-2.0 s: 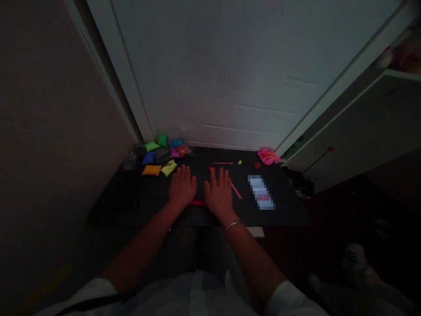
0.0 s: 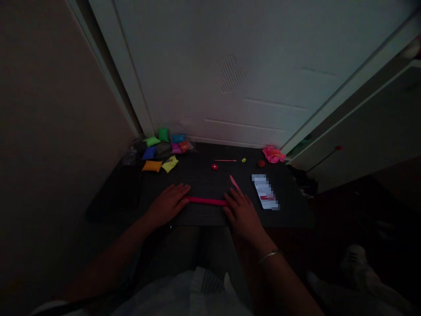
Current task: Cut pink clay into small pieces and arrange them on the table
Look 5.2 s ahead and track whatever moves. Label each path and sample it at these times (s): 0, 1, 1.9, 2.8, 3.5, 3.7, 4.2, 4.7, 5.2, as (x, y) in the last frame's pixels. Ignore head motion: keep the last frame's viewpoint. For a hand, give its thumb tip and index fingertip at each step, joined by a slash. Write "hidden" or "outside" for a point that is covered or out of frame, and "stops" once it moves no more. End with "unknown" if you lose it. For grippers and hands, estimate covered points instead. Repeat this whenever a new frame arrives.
pink plastic clay knife: (236, 184) (236, 184) (236, 184) (238, 189) (240, 203) (236, 207) stops
left hand: (188, 201)/(190, 189) (202, 204)/(204, 187) (203, 210)/(205, 191) (220, 212)/(228, 199) (218, 212)/(228, 200) stops
right hand: (227, 207)/(225, 195) (207, 207)/(209, 190) (227, 196)/(229, 182) (241, 194)/(241, 193) (237, 217)/(238, 216) (232, 222)/(233, 221) (230, 221)/(230, 220) (229, 221)/(229, 210) (229, 221)/(228, 210)

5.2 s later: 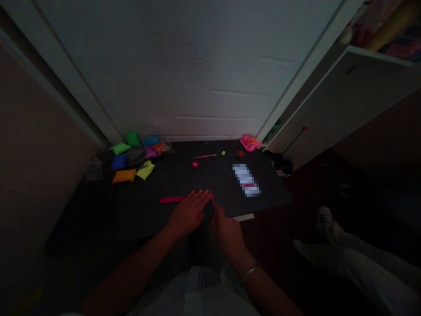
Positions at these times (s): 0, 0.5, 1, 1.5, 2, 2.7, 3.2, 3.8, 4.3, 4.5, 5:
pink plastic clay knife: (214, 203) (213, 203) (213, 202) (213, 203) (212, 198) (213, 202) (211, 200) (217, 191) (222, 195) (223, 195) (212, 163)
small pink clay piece: hidden hidden hidden hidden hidden hidden hidden hidden hidden (216, 188) (207, 177)
right hand: (216, 217)/(214, 206) (216, 217)/(214, 206) (216, 217)/(214, 205) (217, 216)/(215, 205) (216, 213)/(214, 204) (218, 219)/(217, 207) (215, 212)/(213, 201) (220, 208)/(219, 194) (230, 200)/(228, 201) (228, 202)/(228, 204) (208, 180)/(208, 168)

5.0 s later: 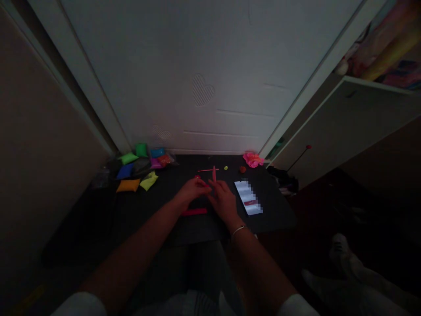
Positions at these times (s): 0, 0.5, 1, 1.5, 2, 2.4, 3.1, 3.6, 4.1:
pink plastic clay knife: (214, 176) (201, 174) stops
small pink clay piece: (209, 189) (199, 185) stops
left hand: (212, 187)/(207, 186) (200, 183)/(201, 187) (198, 186)/(202, 186) (198, 186)/(204, 186) (197, 185)/(202, 186) (198, 186)/(203, 185) stops
right hand: (209, 192)/(210, 180) (197, 188)/(196, 181) stops

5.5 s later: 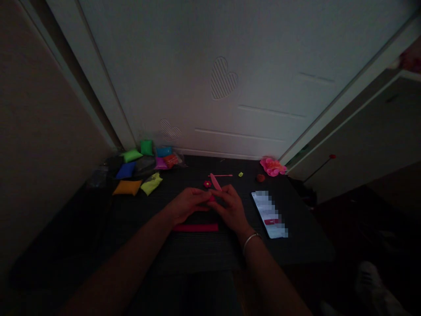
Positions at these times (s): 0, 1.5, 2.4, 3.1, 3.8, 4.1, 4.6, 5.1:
pink plastic clay knife: (216, 183) (220, 182) (221, 183) (228, 185) (234, 187) (234, 189) (234, 189) (236, 211)
small pink clay piece: (212, 199) (213, 196) (214, 197) (224, 194) (225, 196) (223, 197) (223, 198) (226, 197)
left hand: (212, 195)/(214, 199) (211, 194)/(214, 195) (212, 196)/(215, 196) (210, 194)/(212, 188) (209, 195)/(211, 189) (209, 194)/(210, 188) (209, 193)/(210, 187) (206, 221)/(211, 216)
right hand: (210, 203)/(208, 194) (213, 199)/(212, 189) (212, 202)/(211, 190) (223, 199)/(223, 193) (226, 198)/(229, 195) (224, 197)/(228, 199) (223, 197)/(226, 198) (240, 223)/(238, 204)

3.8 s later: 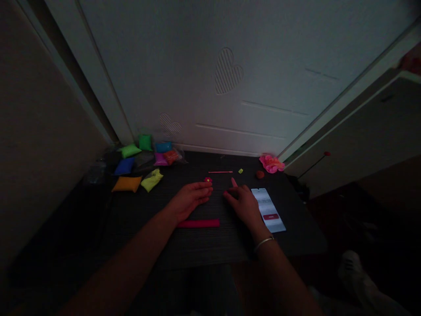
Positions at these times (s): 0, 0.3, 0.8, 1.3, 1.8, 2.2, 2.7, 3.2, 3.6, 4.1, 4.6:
pink plastic clay knife: (234, 183) (234, 186) (234, 186) (237, 207) (230, 229) (235, 224) (238, 232) stops
left hand: (210, 191)/(212, 185) (210, 191)/(211, 184) (210, 190)/(211, 183) (208, 217)/(213, 212) (209, 243)/(217, 221) (190, 237)/(196, 213) (192, 232)/(195, 208) (188, 236)/(195, 212) (186, 235)/(188, 211) (168, 230)/(166, 203) (151, 233)/(153, 209)
right hand: (226, 194)/(229, 191) (224, 193)/(227, 195) (223, 194)/(226, 194) (240, 218)/(238, 200) (235, 239)/(231, 241) (238, 232)/(238, 232) (196, 242)/(201, 217) (190, 249)/(192, 220) (197, 245)/(202, 218) (202, 240)/(211, 213) (156, 245)/(164, 215)

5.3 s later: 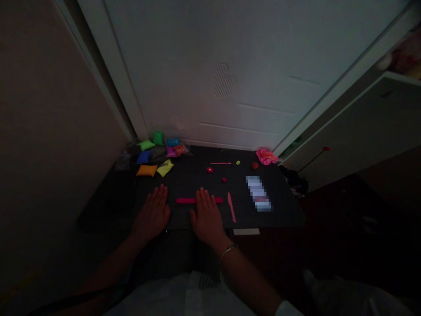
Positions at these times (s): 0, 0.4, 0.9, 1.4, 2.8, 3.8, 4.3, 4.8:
pink plastic clay knife: (232, 207) (232, 207) (232, 207) (232, 207) (224, 207) stops
left hand: (167, 207)/(166, 191) (171, 208)/(171, 191) (193, 215)/(198, 199) (193, 215)/(198, 198) unknown
right hand: (190, 210)/(196, 192) (203, 209)/(209, 191) (199, 213)/(202, 196) (211, 211)/(214, 195) (225, 215)/(227, 216) (224, 214)/(226, 215) stops

